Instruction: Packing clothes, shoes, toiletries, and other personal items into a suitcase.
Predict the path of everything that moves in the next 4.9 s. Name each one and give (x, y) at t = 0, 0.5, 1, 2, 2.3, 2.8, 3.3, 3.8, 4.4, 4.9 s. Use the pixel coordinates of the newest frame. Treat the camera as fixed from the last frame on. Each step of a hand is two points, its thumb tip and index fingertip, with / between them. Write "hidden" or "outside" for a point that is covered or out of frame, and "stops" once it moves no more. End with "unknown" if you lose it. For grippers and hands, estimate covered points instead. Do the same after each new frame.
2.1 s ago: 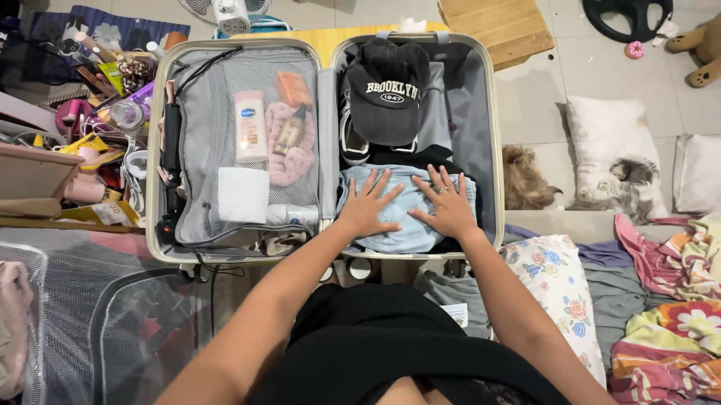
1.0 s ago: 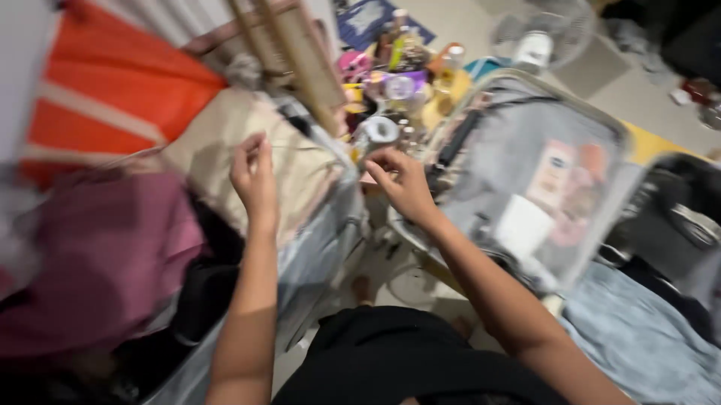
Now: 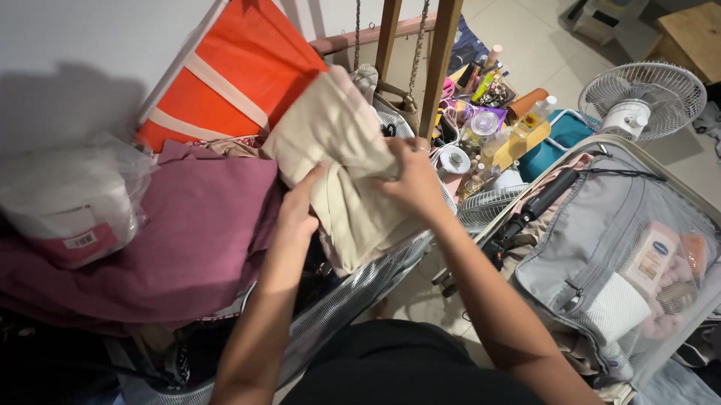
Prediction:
folded cream and pink clothes: (344, 169) (463, 165) outside outside outside outside outside outside stops
left hand: (320, 166)/(318, 161) (450, 194)/(446, 157) (646, 270)/(631, 269) (670, 341)/(691, 317) (686, 354)/(716, 330) (664, 388)/(684, 339) (680, 381)/(701, 341) (566, 253)/(570, 258) (307, 210)/(295, 198) (290, 193)/(233, 166)
right hand: (375, 181)/(388, 138) (467, 216)/(455, 191) outside (690, 359)/outside (689, 363)/(712, 348) (690, 304)/(702, 283) outside (625, 315)/(615, 293) (417, 204)/(408, 199) (356, 184)/(359, 152)

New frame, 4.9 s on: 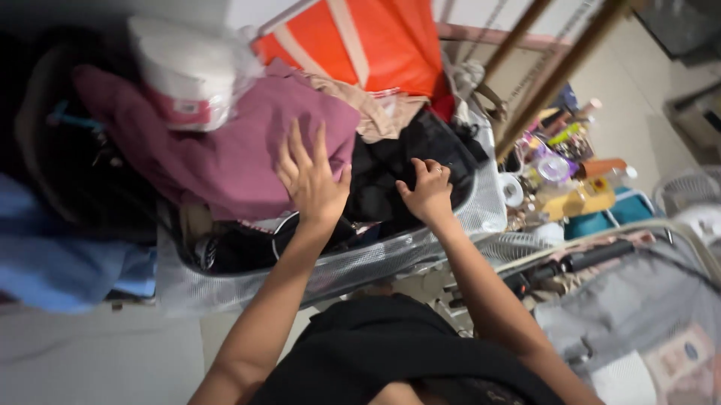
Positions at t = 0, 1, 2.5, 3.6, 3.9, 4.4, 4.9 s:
mauve pink sweatshirt: (254, 146) (294, 135) (713, 254) outside outside outside outside
left hand: (348, 164)/(318, 122) (340, 129)/(322, 102) (631, 138)/(653, 188) outside outside outside outside/(676, 356)
right hand: (397, 185)/(413, 159) (347, 102)/(339, 104) outside outside outside outside outside

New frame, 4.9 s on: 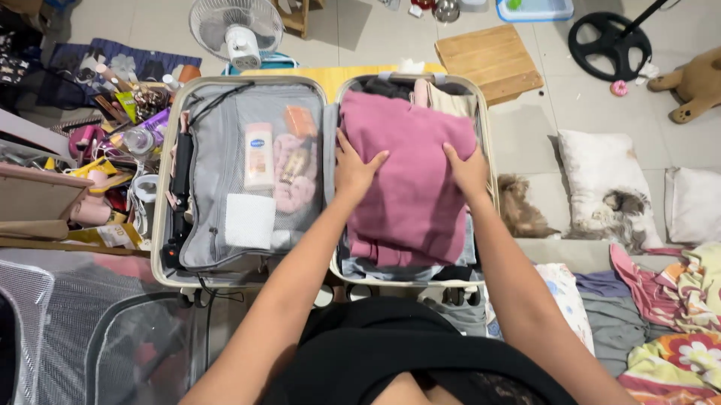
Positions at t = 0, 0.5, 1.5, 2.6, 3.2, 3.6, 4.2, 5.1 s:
mauve pink sweatshirt: (406, 178) (400, 175) (403, 168) (409, 190) (408, 196) stops
gray strap with pronged buckle: hidden hidden hidden hidden (405, 252) (404, 260) (406, 265) (407, 267)
left hand: (387, 154)/(335, 130) (388, 179)/(383, 150) (397, 215)/(390, 180) (380, 229)/(368, 211) (372, 240)/(366, 214) (391, 265)/(371, 260) (404, 255)/(402, 255) (409, 279)/(410, 272)
right hand: (445, 145)/(465, 136) (397, 177)/(403, 149) (444, 219)/(447, 206) (408, 256)/(421, 260) (423, 253)/(428, 254) (420, 255)/(419, 258) (414, 270)/(413, 263) (414, 270)/(414, 258)

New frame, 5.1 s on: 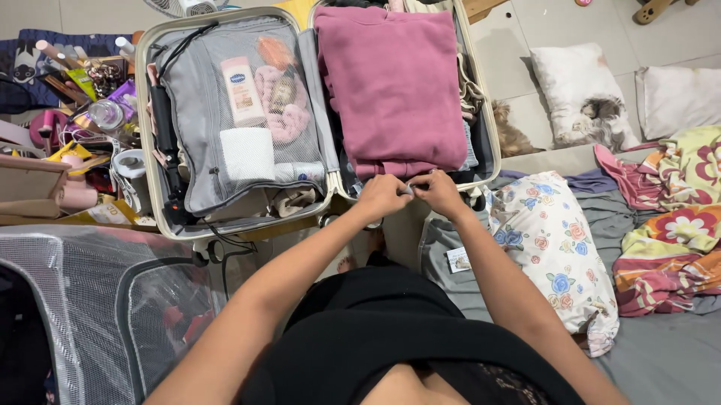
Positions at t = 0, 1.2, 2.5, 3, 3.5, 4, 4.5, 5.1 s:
gray strap with pronged buckle: (406, 189) (418, 180) (401, 141) (418, 205) (418, 205) (418, 205) (384, 188) (387, 138)
left hand: (410, 198)/(409, 193) (450, 138)/(451, 156) (404, 118)/(405, 119) outside/(372, 10) (384, 68)/(381, 67) (373, 92)/(368, 89) (364, 99)/(364, 93) (386, 121)/(393, 116)
right hand: (413, 192)/(411, 181) (423, 168)/(431, 167) (414, 122)/(425, 118) (419, 93)/(426, 79) (399, 117)/(406, 96) (404, 130)/(409, 118) (384, 208)/(382, 183) (395, 121)/(395, 111)

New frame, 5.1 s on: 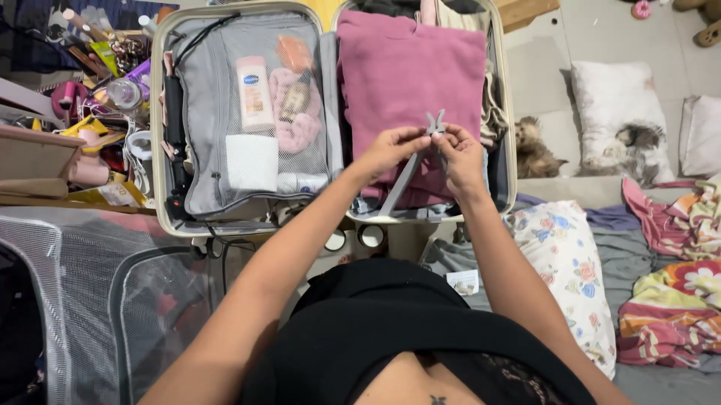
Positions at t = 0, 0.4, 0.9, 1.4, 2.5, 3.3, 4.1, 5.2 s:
gray strap with pronged buckle: (424, 155) (428, 146) (416, 131) (411, 122) (406, 128) (410, 133) (408, 136) (411, 125)
gray strap with socket buckle: (423, 2) (423, 2) (423, 2) outside (417, 27) (412, 43) (408, 54) (406, 51)
left hand: (426, 138)/(433, 132) (434, 103)/(431, 115) (420, 88)/(418, 97) (413, 86)/(413, 94) (409, 89)/(411, 94) (417, 96)/(415, 102) (412, 95)/(413, 102) (412, 101)/(400, 85)
right hand: (433, 138)/(435, 126) (436, 112)/(437, 108) (449, 17)/(449, 18) outside (424, 35)/(416, 29) (420, 54)/(420, 56) (409, 67)/(409, 68) (419, 91)/(415, 72)

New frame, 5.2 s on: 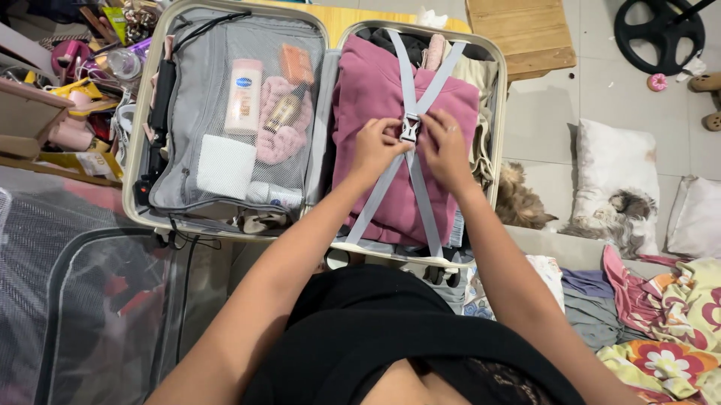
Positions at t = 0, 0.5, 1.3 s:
left hand: (413, 146)/(404, 126) (398, 165)/(403, 135) (276, 180)/(253, 145)
right hand: (423, 137)/(421, 117) (417, 173)/(429, 142) (344, 172)/(356, 137)

